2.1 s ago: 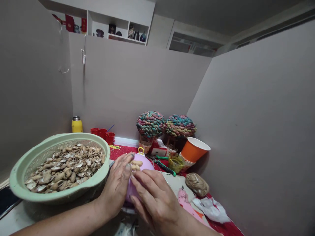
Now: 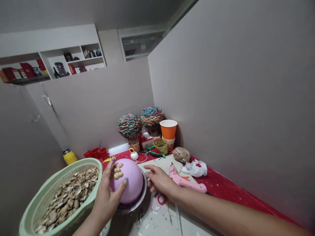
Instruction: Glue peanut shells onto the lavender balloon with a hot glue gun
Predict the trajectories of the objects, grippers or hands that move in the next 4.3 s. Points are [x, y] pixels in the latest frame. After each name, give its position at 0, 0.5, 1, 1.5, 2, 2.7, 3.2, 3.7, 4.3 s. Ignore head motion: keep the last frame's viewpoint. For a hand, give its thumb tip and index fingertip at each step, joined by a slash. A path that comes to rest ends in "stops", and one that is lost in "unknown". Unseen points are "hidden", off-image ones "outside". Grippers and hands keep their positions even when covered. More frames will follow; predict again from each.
lavender balloon with peanut shells: [127, 181] [127, 183] [124, 185] [128, 183] [127, 183] [126, 185] [124, 186] [123, 183] [123, 188]
pink hot glue gun: [183, 182] [183, 182] [183, 182] [183, 182] [183, 182] [183, 182] [183, 182] [176, 181] [181, 180]
left hand: [124, 178]/[113, 159] [126, 181]/[111, 160] [126, 182]/[110, 164] [119, 188]/[108, 170] [119, 195]/[111, 175] [120, 193]/[113, 174] [129, 201]/[113, 176] [128, 200]/[111, 178] [124, 204]/[107, 184]

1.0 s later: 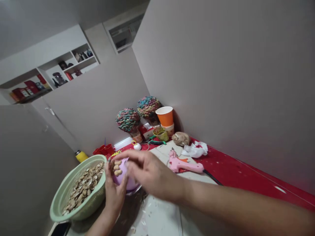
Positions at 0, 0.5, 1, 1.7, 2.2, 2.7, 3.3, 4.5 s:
pink hot glue gun: [182, 165] [182, 165] [182, 165] [182, 165] [182, 165] [175, 165] [183, 163] [177, 152]
left hand: [125, 171]/[110, 158] [120, 178]/[109, 164] [122, 183]/[113, 168] [122, 182]/[114, 167] [131, 187]/[114, 168] [130, 187]/[111, 170] [127, 190]/[109, 176] [125, 201]/[131, 186]
right hand: [124, 164]/[114, 161] [123, 158]/[121, 152] [126, 161]/[125, 154] [126, 163]/[125, 156] [127, 162]/[125, 156] [166, 163]/[163, 159] [191, 169]/[175, 153] [162, 150]/[165, 161]

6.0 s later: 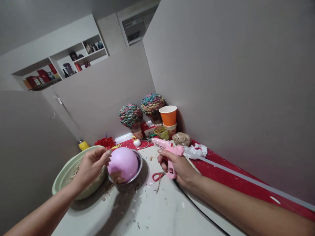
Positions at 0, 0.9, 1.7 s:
pink hot glue gun: [169, 151] [135, 144] hidden
left hand: [113, 153]/[111, 161] [122, 182]/[109, 163] [124, 173]/[110, 156]
right hand: [156, 151]/[160, 159] [130, 148]/[130, 149] unknown

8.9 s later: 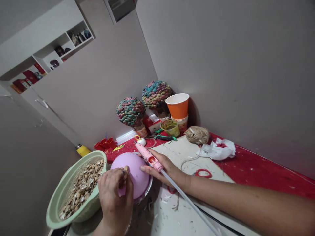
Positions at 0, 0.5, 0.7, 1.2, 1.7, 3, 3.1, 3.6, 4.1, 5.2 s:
pink hot glue gun: [150, 158] [149, 159] [150, 159] [155, 151] [152, 186] [175, 195] [174, 193] [173, 184] hidden [188, 219]
peanut shell piece: [126, 169] [126, 170] [124, 171] [121, 190] [139, 223] [157, 226] [160, 227] [152, 208] [151, 205] [142, 204]
left hand: [126, 177]/[127, 173] [125, 181]/[123, 170] [124, 180]/[121, 170] [119, 193]/[109, 186] [135, 218]/[133, 210] [159, 234]/[153, 219] [163, 235]/[156, 220] [157, 213]/[150, 207] [154, 209]/[147, 201] [144, 206]/[140, 199]
right hand: [141, 168]/[143, 160] [141, 168]/[144, 161] [141, 168]/[142, 159] [141, 161]/[141, 155] [131, 213]/[141, 207] [156, 215]/[164, 209] [155, 211]/[165, 210] [157, 189]/[164, 200] unknown

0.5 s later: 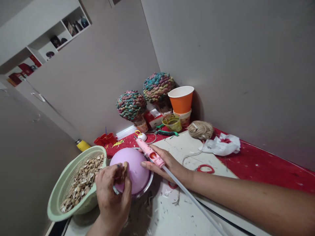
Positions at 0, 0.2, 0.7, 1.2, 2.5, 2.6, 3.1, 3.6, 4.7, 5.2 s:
pink hot glue gun: [150, 154] [151, 154] [157, 146] [154, 184] [177, 191] [175, 189] [175, 180] hidden [190, 215] [192, 217]
peanut shell piece: [125, 166] [124, 166] [121, 186] [140, 221] [158, 222] [161, 222] [152, 203] [151, 200] [143, 199] [144, 200]
left hand: [124, 176]/[122, 165] [123, 176]/[120, 166] [118, 189]/[108, 182] [135, 216]/[133, 207] [160, 230]/[154, 214] [164, 230]/[157, 215] [157, 207]/[151, 201] [154, 204]/[147, 195] [145, 201]/[140, 194] [146, 203]/[141, 195]
right hand: [141, 163]/[144, 156] [142, 164]/[142, 154] [142, 156]/[141, 150] [131, 212]/[142, 204] [156, 211]/[165, 205] [156, 207]/[166, 205] [158, 185]/[164, 195] unknown

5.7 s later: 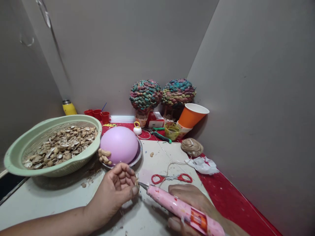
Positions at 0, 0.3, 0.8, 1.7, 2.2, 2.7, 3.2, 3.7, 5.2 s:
peanut shell piece: [137, 184] [138, 186] [136, 183] [135, 178] [135, 177] [134, 176] [136, 178] [138, 187] [135, 177]
left hand: [142, 187]/[133, 177] [141, 190]/[133, 178] [140, 186]/[131, 176] [135, 180]/[128, 170] [134, 178]/[128, 168] [134, 178]/[127, 167] [137, 181]/[129, 170] [141, 187]/[129, 176] [139, 181]/[127, 172]
right hand: [165, 219]/[182, 225] [165, 216]/[181, 217] [167, 212]/[184, 217] [165, 215]/[179, 218] [165, 217]/[184, 219] [165, 219]/[185, 221] [165, 218]/[184, 220] [164, 215]/[178, 219] [166, 219]/[182, 225]

